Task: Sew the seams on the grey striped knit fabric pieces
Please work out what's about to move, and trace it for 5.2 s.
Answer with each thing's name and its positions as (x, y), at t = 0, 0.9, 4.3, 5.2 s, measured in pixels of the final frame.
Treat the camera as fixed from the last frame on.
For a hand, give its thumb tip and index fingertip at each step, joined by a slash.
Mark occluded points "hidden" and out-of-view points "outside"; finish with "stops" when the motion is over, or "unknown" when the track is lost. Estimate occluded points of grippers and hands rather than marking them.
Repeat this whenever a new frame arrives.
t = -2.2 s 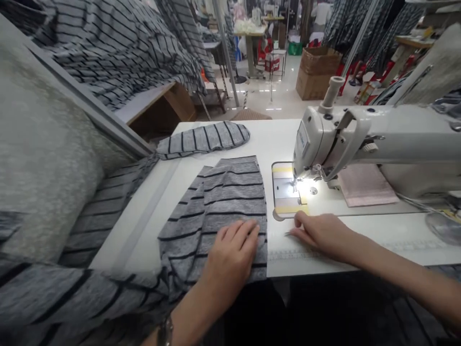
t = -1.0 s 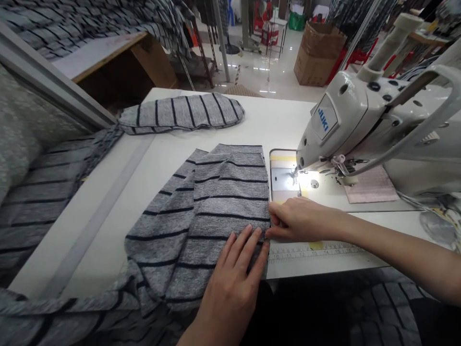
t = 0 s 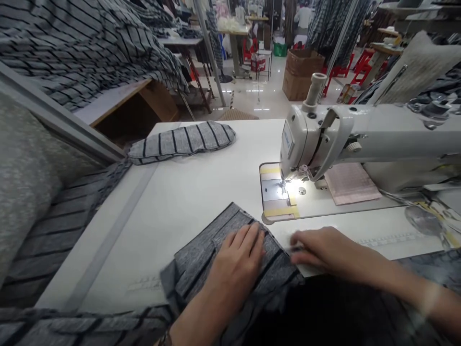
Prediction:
grey striped knit garment: (220, 259) (218, 254) (346, 288) (283, 300)
right hand: (294, 259)/(296, 254) (265, 228)/(276, 221) (404, 268)/(409, 271) unknown

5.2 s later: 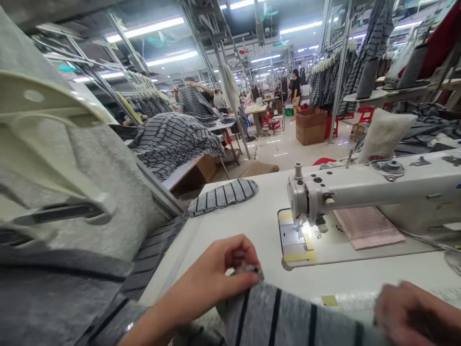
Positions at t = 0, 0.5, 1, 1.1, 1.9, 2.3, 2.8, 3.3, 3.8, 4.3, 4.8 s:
grey striped knit garment: (288, 319) (315, 281) (333, 267) (333, 266) (333, 265) (334, 267) (333, 269) (334, 274) (266, 251) (270, 254) (270, 257)
left hand: (261, 278)/(256, 272) (279, 251)/(288, 250) (295, 237)/(299, 240) (296, 237)/(299, 240) (293, 236)/(300, 234) (292, 237)/(300, 234) (292, 238)/(300, 235) (301, 244)/(300, 236) (291, 230)/(291, 228) (312, 301)/(307, 274) (313, 297)/(319, 287)

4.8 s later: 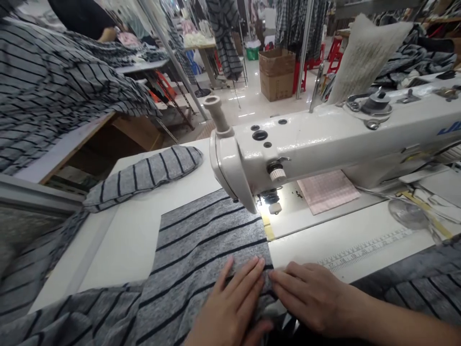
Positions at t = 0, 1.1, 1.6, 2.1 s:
grey striped knit garment: (205, 259) (200, 241) (195, 218) (195, 213)
left hand: (262, 296)/(272, 277) (248, 262)/(264, 255) (243, 228)/(254, 225) unknown

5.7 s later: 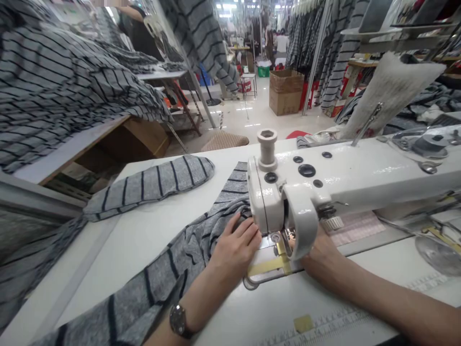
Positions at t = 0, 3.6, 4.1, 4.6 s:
grey striped knit garment: (202, 245) (208, 319) (211, 310) (213, 301)
left hand: (257, 238)/(263, 239) (233, 200)/(229, 197) unknown

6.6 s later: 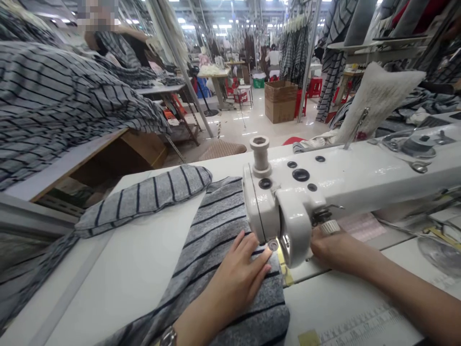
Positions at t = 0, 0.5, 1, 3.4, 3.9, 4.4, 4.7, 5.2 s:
grey striped knit garment: (220, 255) (216, 278) (211, 262) outside (237, 345) (234, 332) (236, 336) (236, 326)
small thread snips: hidden (310, 291) (310, 286) hidden (300, 299) (290, 295) (287, 297) hidden
left hand: (263, 265)/(273, 255) (272, 285)/(277, 290) (272, 273)/(277, 262) (265, 263)/(260, 268) (263, 257)/(260, 263) (256, 245)/(252, 248) (247, 255)/(243, 254) (228, 250)/(227, 247)
right hand: (309, 242)/(299, 248) (297, 275)/(292, 275) (297, 270)/(292, 274) unknown

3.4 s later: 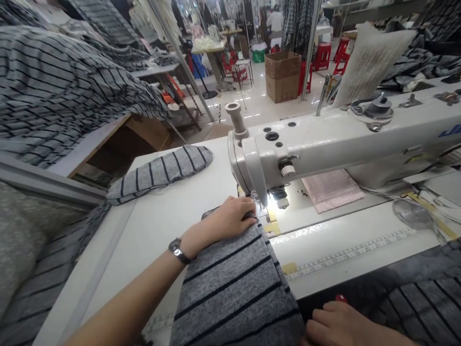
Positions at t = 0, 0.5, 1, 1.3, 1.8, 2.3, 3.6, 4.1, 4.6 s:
grey striped knit garment: (230, 284) (233, 268) (230, 260) (231, 261) (232, 257) (239, 265) (241, 264) (230, 254) (232, 250)
small thread snips: hidden (282, 243) (274, 240) (272, 242) hidden hidden hidden hidden hidden
left hand: (255, 219)/(251, 223) (254, 215)/(252, 219) (248, 206)/(245, 208) (239, 211)/(236, 211) (224, 208)/(224, 208) (243, 213)/(249, 207) (249, 229)/(246, 225) (240, 206)/(240, 199) (236, 198)/(239, 199)

